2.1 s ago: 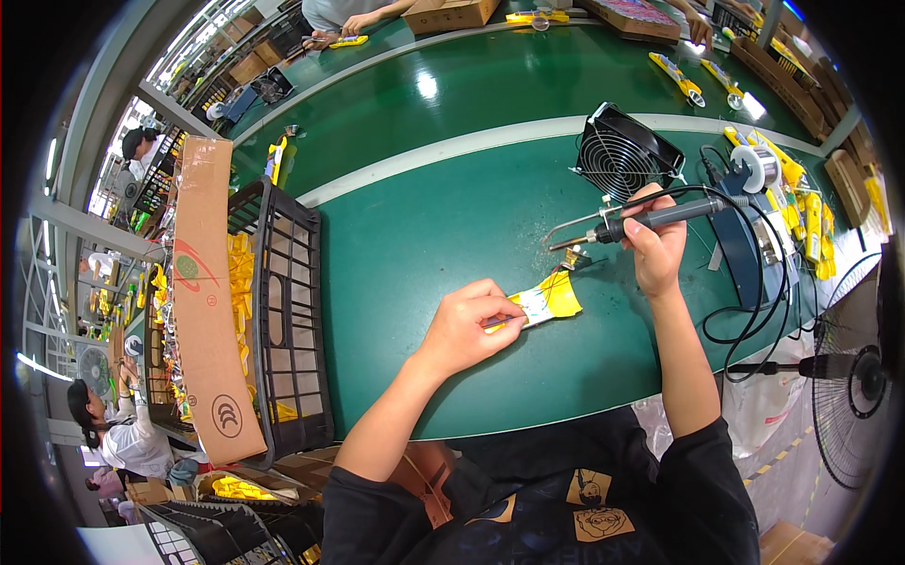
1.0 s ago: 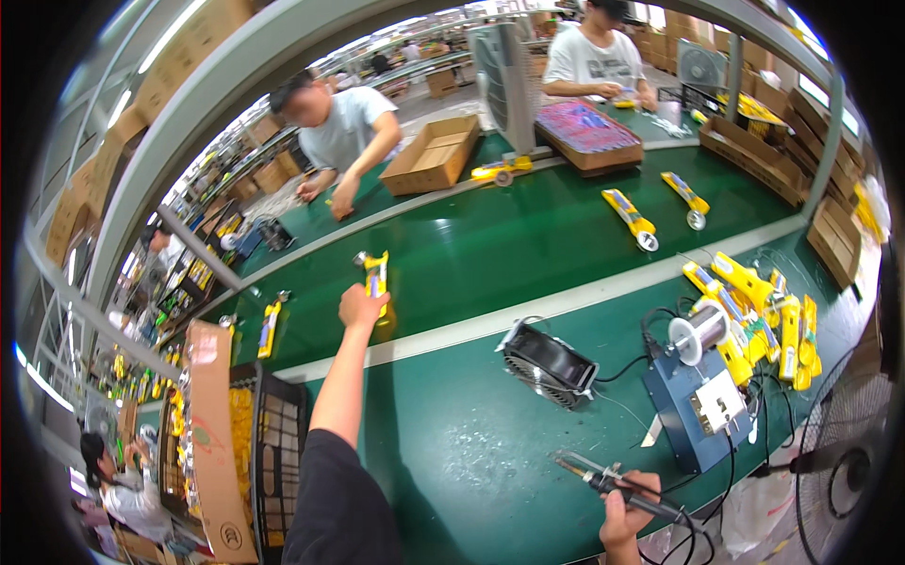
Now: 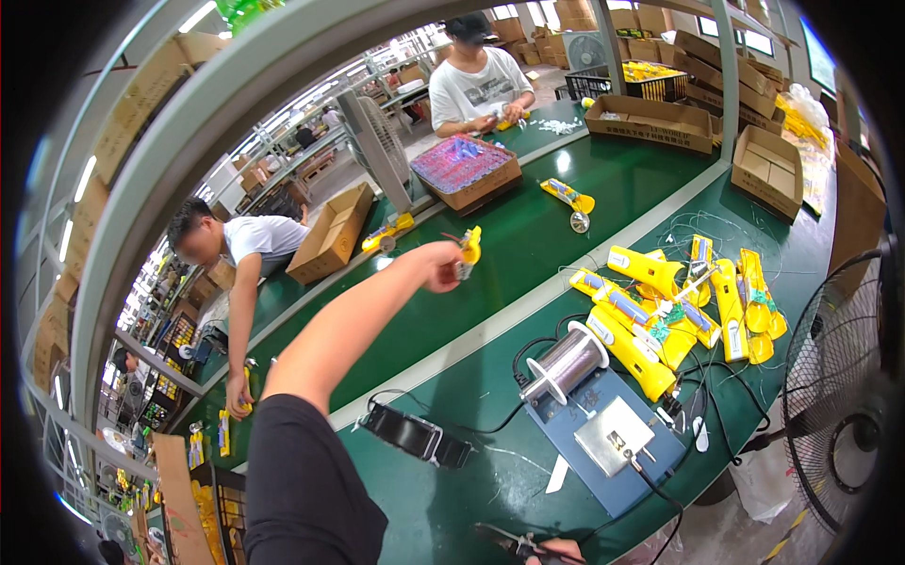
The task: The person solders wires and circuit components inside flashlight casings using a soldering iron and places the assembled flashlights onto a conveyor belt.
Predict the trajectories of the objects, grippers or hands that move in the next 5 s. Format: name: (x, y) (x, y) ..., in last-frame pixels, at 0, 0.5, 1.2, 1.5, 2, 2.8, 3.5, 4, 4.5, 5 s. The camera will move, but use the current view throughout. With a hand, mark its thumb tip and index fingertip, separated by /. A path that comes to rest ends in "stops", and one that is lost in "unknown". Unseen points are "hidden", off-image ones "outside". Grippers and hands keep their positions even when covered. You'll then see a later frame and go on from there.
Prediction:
soldering iron with gray handle: (534, 549) (543, 513) (563, 524) (575, 528) (584, 533) (436, 509) (438, 508) (426, 522) stops
yellow flashlight casing with reflector: (470, 250) (294, 415) (371, 542) stops
left hand: (465, 266)/(465, 266) (300, 437)/(304, 431) (344, 489)/(344, 472) (393, 548)/(360, 520) (385, 548)/(388, 536) (393, 553)/(384, 555) (386, 549)/(380, 546) (393, 554)/(382, 555) unknown
right hand: (528, 557)/(541, 545) (530, 514)/(538, 505) (565, 525)/(570, 514) (572, 524)/(578, 515) (588, 533)/(591, 514) (427, 512)/(443, 492) (430, 511)/(446, 491) (419, 526)/(433, 508) stops

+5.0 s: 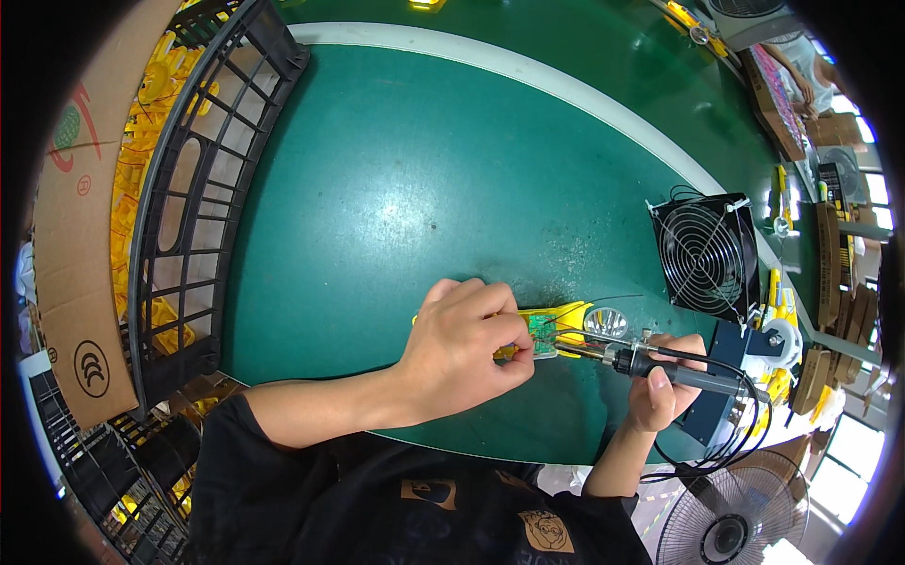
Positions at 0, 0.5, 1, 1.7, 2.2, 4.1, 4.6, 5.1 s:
soldering iron with gray handle: (645, 366) (672, 367) (688, 354) (688, 344) (684, 354) (647, 362) (669, 361) (684, 346)
right hand: (656, 373)/(660, 355) (685, 377)/(690, 352) (708, 359)/(707, 339) (709, 344)/(703, 333) (703, 357)/(697, 339) (658, 367)/(661, 346) (684, 367)/(684, 345) (697, 348)/(698, 331)

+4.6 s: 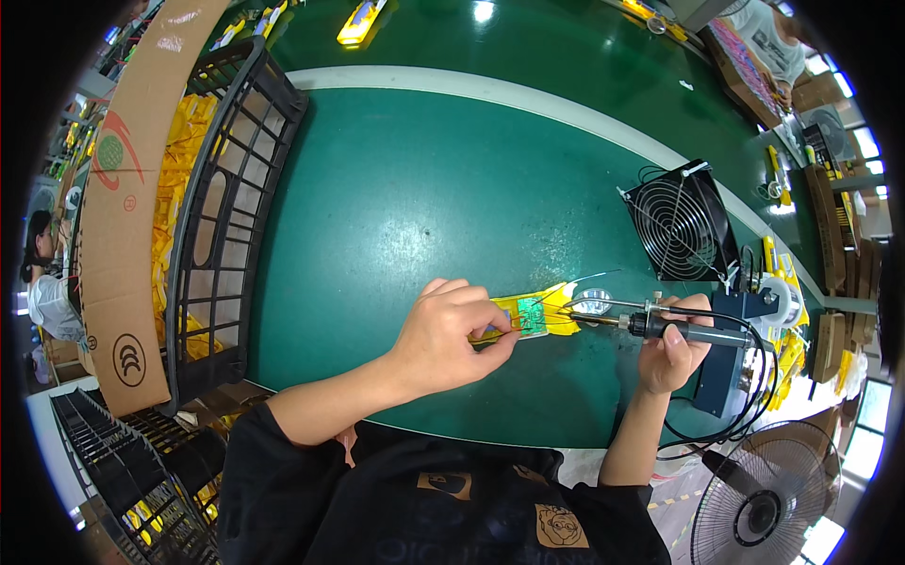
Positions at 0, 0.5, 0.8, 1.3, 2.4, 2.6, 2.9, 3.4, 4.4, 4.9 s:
soldering iron with gray handle: (658, 328) (677, 318) (686, 314) (698, 325) (684, 306) (679, 306) (680, 301) (677, 305) (673, 300) (646, 263)
yellow flashlight casing with reflector: (515, 316) (520, 316) (518, 318) (509, 136) (501, 24) (494, 23) (494, 20) (489, 20) (463, 19) (454, 18)
left hand: (506, 334)/(499, 334) (503, 331)/(499, 331) (494, 331)/(494, 313) (478, 164)/(473, 125) (467, 63)/(471, 45) (479, 71)/(481, 52) (484, 71)/(484, 55) (482, 74)/(479, 56) (440, 45)/(433, 42) (459, 66)/(453, 55)
right hand: (672, 330)/(671, 312) (684, 312)/(684, 297) (684, 304)/(686, 292) (674, 311)/(676, 302) (672, 291)/(674, 285) (670, 288)/(670, 284) (672, 286)/(671, 282) (666, 288)/(667, 283) (643, 281)/(644, 279) (636, 247)/(618, 239)

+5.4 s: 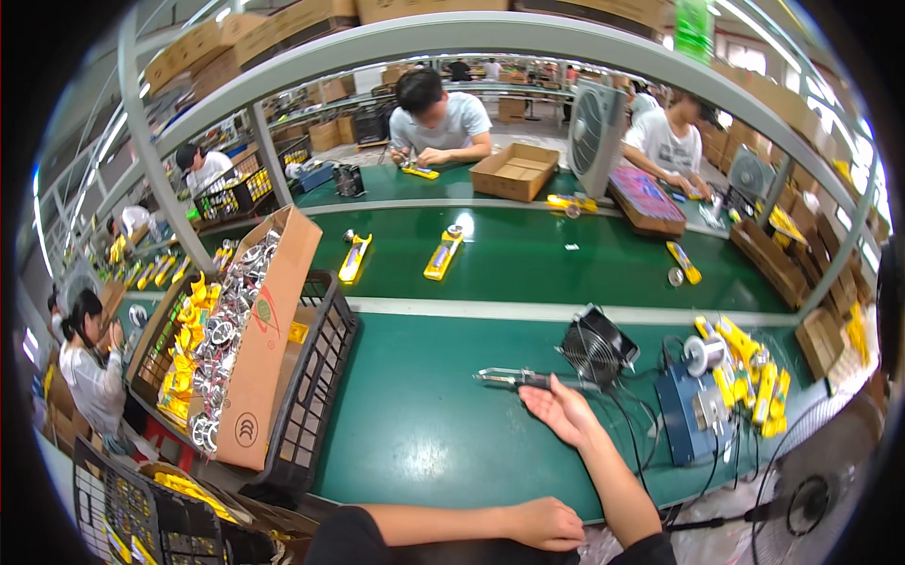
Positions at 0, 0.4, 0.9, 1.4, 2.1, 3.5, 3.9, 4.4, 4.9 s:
yellow flashlight casing with reflector: (683, 261) (683, 261) (683, 261) (683, 261) (683, 261) (674, 258) (590, 223) (471, 462) (434, 366)
small white plastic piece: (571, 247) (571, 247) (571, 247) (533, 225) (486, 201) hidden hidden hidden hidden
left hand: (577, 544)/(578, 540) (599, 546)/(592, 545) (607, 542)/(605, 550) (609, 496)/(612, 501) (598, 437)/(604, 437) (591, 520)/(595, 525) (541, 456)/(555, 451) (473, 487)/(461, 455) (448, 395)/(427, 371)
right hand: (556, 376)/(533, 385) (570, 402)/(550, 419) (558, 315)/(565, 323) (583, 266)/(578, 257) (488, 195)/(490, 197) (676, 271)/(687, 270) (613, 259)/(608, 230) (498, 472)/(471, 431) (541, 398)/(545, 383)

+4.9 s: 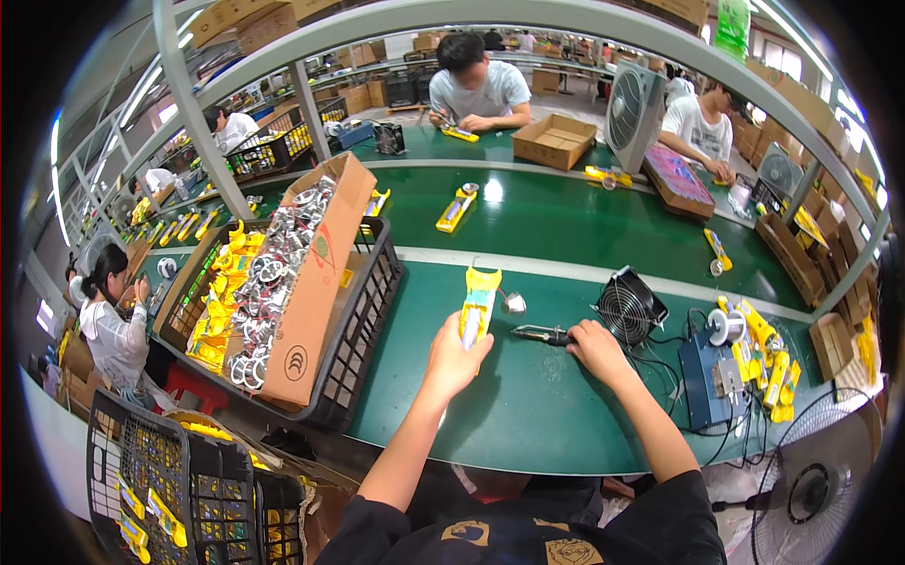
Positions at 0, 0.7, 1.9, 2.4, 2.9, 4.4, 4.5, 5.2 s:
soldering iron with gray handle: (563, 338) (590, 349) (596, 318) (599, 333) (604, 332) (608, 334) (612, 334) (618, 332)
yellow flashlight casing with reflector: (477, 309) (501, 355) (490, 379) (498, 391) (498, 388) (492, 377) (492, 380) (533, 367)
left hand: (489, 337)/(468, 314) (526, 393)/(504, 367) (475, 419)/(483, 397) (468, 449)/(473, 435) (457, 444)/(471, 433) (488, 439)/(468, 408) (489, 434)/(468, 403) (492, 393)/(506, 377)
right hand: (571, 351)/(576, 337) (598, 363)/(603, 351) (610, 314)/(607, 320) (618, 327)/(611, 328) (623, 326)/(616, 328) (631, 330)/(619, 330) (637, 329)/(622, 329) (613, 334)/(618, 321)

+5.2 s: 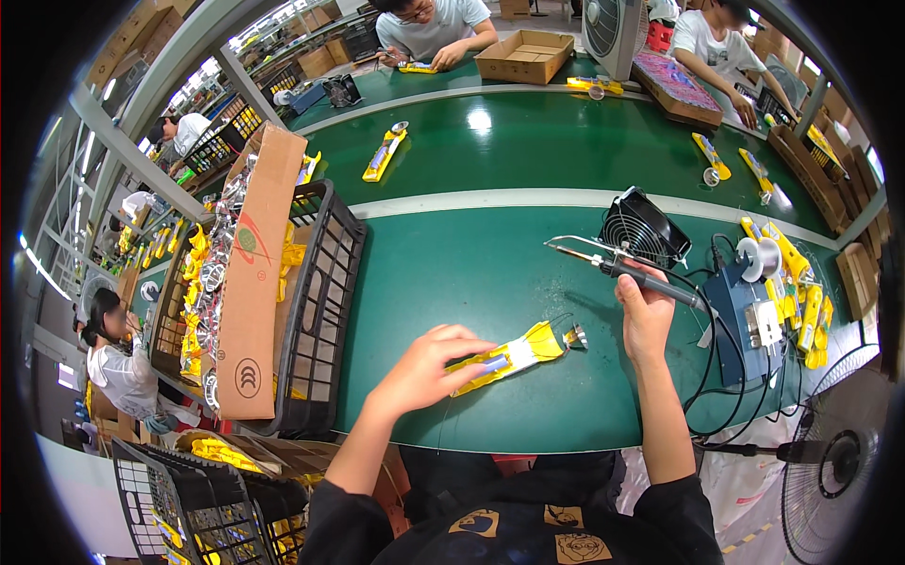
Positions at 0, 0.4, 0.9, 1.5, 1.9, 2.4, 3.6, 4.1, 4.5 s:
soldering iron with gray handle: (628, 274) (654, 270) (662, 269) (648, 271) (630, 303) (609, 344) (595, 360) stops
left hand: (479, 369)/(493, 347) (508, 370)/(513, 367) (497, 376)/(504, 347) (505, 366)/(511, 361) (501, 367)/(501, 359) (504, 373)/(501, 370) stops
right hand: (621, 278)/(626, 259) (661, 263)/(654, 258) (664, 265)/(665, 260) (657, 270)/(657, 259) (639, 303)/(645, 286) (613, 342)/(629, 330) (596, 358)/(619, 347) (590, 366)/(614, 352) (589, 367)/(614, 354)

